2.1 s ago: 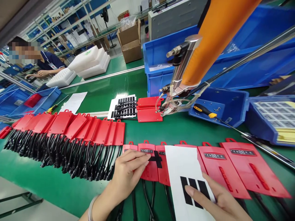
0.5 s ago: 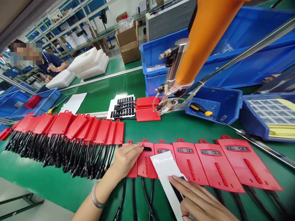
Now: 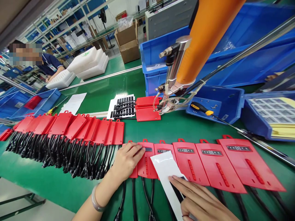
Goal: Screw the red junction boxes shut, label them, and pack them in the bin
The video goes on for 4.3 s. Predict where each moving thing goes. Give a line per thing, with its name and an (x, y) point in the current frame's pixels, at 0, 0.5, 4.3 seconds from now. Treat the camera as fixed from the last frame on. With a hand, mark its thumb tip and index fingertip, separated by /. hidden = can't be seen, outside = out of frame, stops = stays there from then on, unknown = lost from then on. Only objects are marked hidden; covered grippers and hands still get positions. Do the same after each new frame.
white label backing sheet: (171, 183) hidden (262, 204)
left hand: (141, 153)/(145, 149) (140, 160)/(146, 149) (202, 181)/(207, 176)

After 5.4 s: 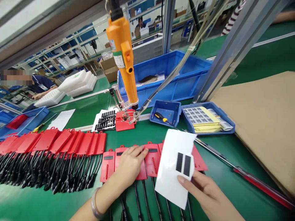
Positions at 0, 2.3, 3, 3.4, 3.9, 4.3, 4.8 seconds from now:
white label backing sheet: (175, 167) (102, 122) stops
left hand: (140, 155)/(148, 150) (112, 159)/(117, 154) (160, 153)/(164, 151) (161, 153)/(164, 150) (161, 153)/(164, 149) (167, 159)/(165, 157) (173, 165)/(168, 155)
right hand: (176, 173)/(168, 167) (162, 177)/(156, 158) (180, 180)/(170, 162) (174, 181)/(170, 163) (176, 182)/(170, 164) (179, 181)/(172, 163) (175, 165)/(172, 152)

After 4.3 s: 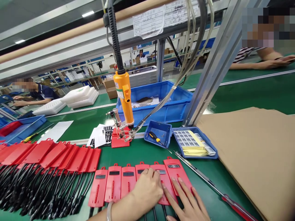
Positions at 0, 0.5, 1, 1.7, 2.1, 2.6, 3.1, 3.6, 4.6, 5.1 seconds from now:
red junction box with cables: (177, 176) (177, 176) (177, 176) (177, 176) (177, 176) (177, 176) (177, 176) (177, 176) (177, 176) (183, 183)
white label backing sheet: (99, 136) (99, 136) (97, 135) (89, 144) (77, 142) (118, 102) hidden hidden hidden hidden
black strip label: hidden hidden hidden (87, 140) (68, 141) (60, 141) (104, 154) (163, 171) (181, 173) (178, 173)
left hand: (159, 182)/(158, 180) (166, 189)/(161, 177) (106, 148)/(107, 138) (82, 151)/(85, 144) (65, 146)/(68, 142) (61, 146)/(62, 143) unknown
right hand: (171, 209)/(164, 187) (167, 189)/(164, 174) (144, 171)/(141, 171) (84, 146)/(86, 149) (70, 147)/(71, 152) (99, 100)/(94, 104) (156, 171)/(154, 166) (173, 211)/(167, 190) (180, 212)/(174, 192) (190, 185)/(181, 175)

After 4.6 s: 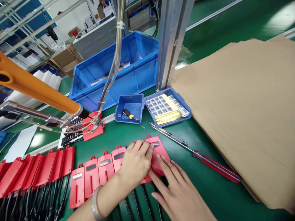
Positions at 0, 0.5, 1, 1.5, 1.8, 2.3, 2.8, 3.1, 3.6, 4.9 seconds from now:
red junction box with cables: (106, 169) (106, 169) (106, 169) (106, 169) (106, 169) (106, 169) (106, 169) (106, 169) (101, 181) (91, 187)
red junction box with cables: (119, 161) (119, 161) (119, 161) (119, 161) (119, 161) (119, 161) (118, 175) (124, 168) (117, 169) (117, 169)
red junction box with cables: (142, 167) (142, 167) (142, 167) (142, 167) (139, 167) (145, 158) (140, 159) stops
red junction box with cables: (158, 154) (156, 155) (158, 163) (161, 159) (158, 165) stops
black strip label: (155, 144) (152, 145) (156, 153) (160, 147) stops
left hand: (149, 151)/(155, 145) (153, 159)/(148, 138) (151, 155)/(146, 149) (143, 189)/(131, 139) (138, 187)/(122, 143) (127, 186)/(116, 143) (102, 168)/(110, 149) (104, 184)/(98, 149) (84, 187)/(91, 155) (79, 196)/(70, 164)
right hand: (154, 185)/(149, 167) (163, 155)/(155, 146) (157, 157)/(157, 138) (161, 142)/(158, 129) (137, 154)/(134, 151) (139, 144)/(140, 141) (114, 161)/(120, 165) (121, 153)/(126, 159) (92, 172)/(95, 167) (85, 163)/(90, 159)

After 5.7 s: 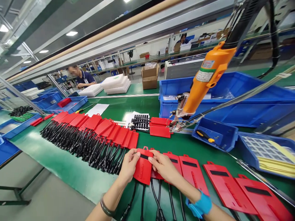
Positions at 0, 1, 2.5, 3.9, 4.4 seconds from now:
red junction box with cables: (173, 167) (173, 167) (173, 167) (186, 184) (213, 195)
red junction box with cables: (193, 175) (193, 175) (193, 175) (229, 198) outside
red junction box with cables: (226, 187) (226, 187) (215, 197) (236, 202) outside
red junction box with cables: (264, 201) (264, 201) (238, 204) (245, 207) outside
left hand: (141, 152)/(144, 153) (150, 173)/(145, 153) (207, 213)/(199, 163) (203, 208)/(186, 170) (225, 211)/(204, 187)
right hand: (149, 156)/(147, 158) (173, 179)/(169, 161) (231, 216)/(227, 187) (258, 209)/(219, 189) outside/(257, 220)

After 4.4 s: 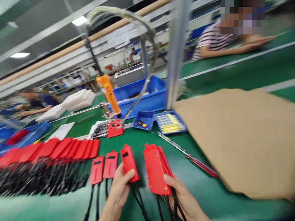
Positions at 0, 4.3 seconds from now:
left hand: (135, 169)/(132, 160) (107, 177)/(101, 165)
right hand: (161, 174)/(154, 165) (156, 174)/(149, 170)

